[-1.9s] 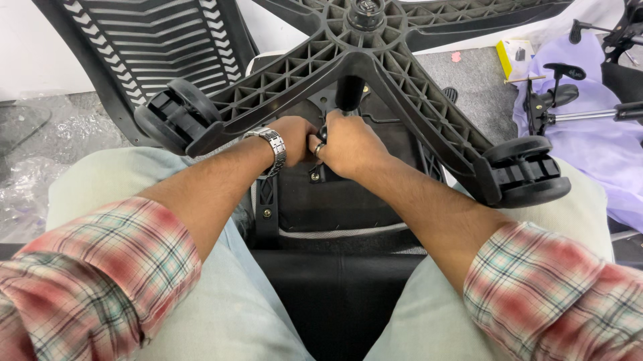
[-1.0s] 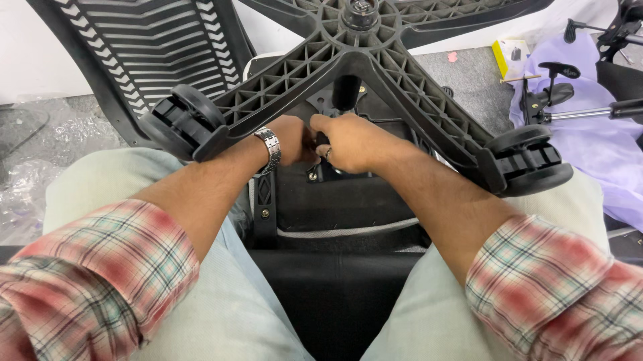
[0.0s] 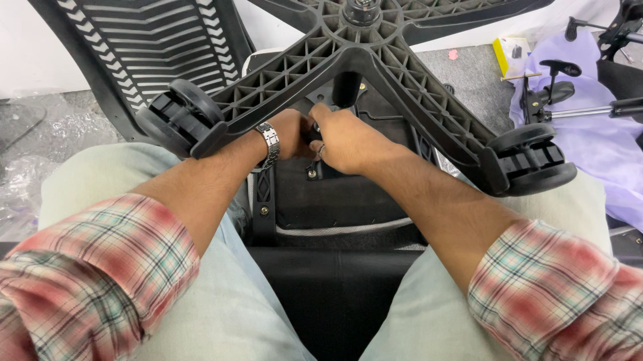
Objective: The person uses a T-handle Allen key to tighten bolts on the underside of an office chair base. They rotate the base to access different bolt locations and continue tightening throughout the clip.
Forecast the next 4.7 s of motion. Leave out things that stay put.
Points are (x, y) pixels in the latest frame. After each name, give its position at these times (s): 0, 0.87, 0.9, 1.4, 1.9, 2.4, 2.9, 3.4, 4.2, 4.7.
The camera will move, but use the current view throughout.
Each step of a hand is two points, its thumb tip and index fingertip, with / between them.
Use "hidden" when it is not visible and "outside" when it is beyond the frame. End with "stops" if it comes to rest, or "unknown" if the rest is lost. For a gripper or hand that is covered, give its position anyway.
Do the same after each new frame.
left hand: (318, 159)/(302, 145) (320, 158)/(301, 149) (320, 158)/(302, 149) (319, 160)/(301, 148) (319, 163)/(315, 141) (321, 163)/(306, 149) (318, 164)/(309, 147) (319, 163)/(311, 147) (318, 162)/(300, 150) (317, 164)/(303, 150)
right hand: (313, 148)/(320, 122) (313, 149)/(318, 119) (313, 149)/(318, 119) (315, 150)/(319, 121) (320, 157)/(309, 124) (307, 143)/(307, 123) (305, 140)/(319, 128) (306, 144)/(305, 124) (303, 138)/(318, 118) (301, 140)/(310, 115)

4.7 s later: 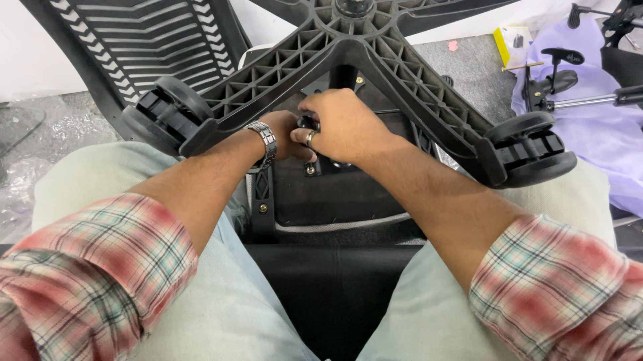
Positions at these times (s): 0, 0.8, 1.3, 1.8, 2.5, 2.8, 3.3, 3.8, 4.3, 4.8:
right hand: (294, 136)/(302, 111) (297, 141)/(310, 124) (298, 140)/(316, 126) (292, 142)/(298, 119) (300, 139)/(314, 121) (300, 136)/(293, 114) (300, 135)/(293, 116) (297, 137)/(318, 122) (297, 139)/(308, 110) (295, 140)/(301, 120)

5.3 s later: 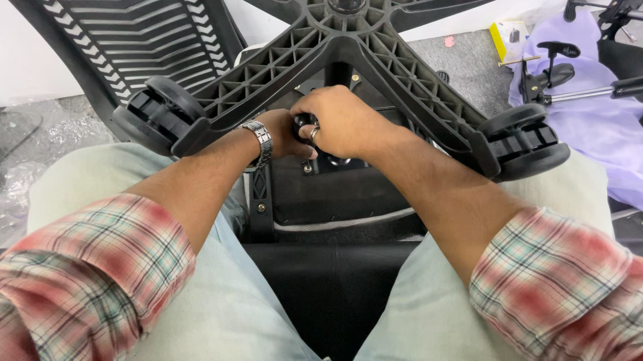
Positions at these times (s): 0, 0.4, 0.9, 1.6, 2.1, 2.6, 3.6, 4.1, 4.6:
left hand: (315, 158)/(304, 141) (313, 160)/(303, 144) (311, 160)/(295, 147) (312, 162)/(305, 145) (313, 161)/(304, 149) (313, 162)/(306, 146) (312, 159)/(297, 146) stops
right hand: (299, 134)/(293, 114) (297, 136)/(295, 117) (296, 138)/(309, 118) (298, 137)/(293, 120) (296, 137)/(291, 117) (298, 139)/(295, 122) (299, 141)/(309, 120) stops

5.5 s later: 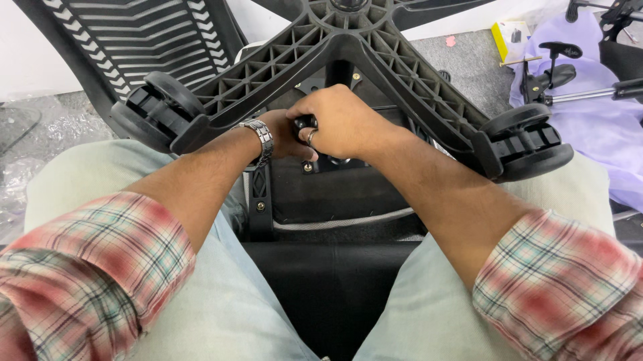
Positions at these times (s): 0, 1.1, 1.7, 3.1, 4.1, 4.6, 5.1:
right hand: (299, 137)/(289, 114) (299, 134)/(299, 114) (298, 134)/(291, 113) (300, 129)/(315, 112) (290, 130)/(299, 99) (289, 126)/(297, 96) (288, 132)/(299, 100)

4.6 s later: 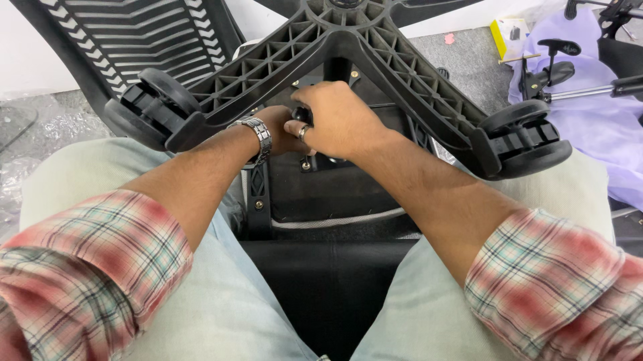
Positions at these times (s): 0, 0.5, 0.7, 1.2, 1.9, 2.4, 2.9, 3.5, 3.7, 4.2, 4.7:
right hand: (288, 127)/(296, 96) (287, 132)/(297, 100) (295, 129)/(305, 110) (294, 126)/(301, 107) (291, 128)/(304, 111) (292, 128)/(297, 103) (299, 131)/(295, 109) (296, 131)/(298, 111) (299, 132)/(292, 113) (294, 128)/(294, 109) (295, 129)/(306, 112)

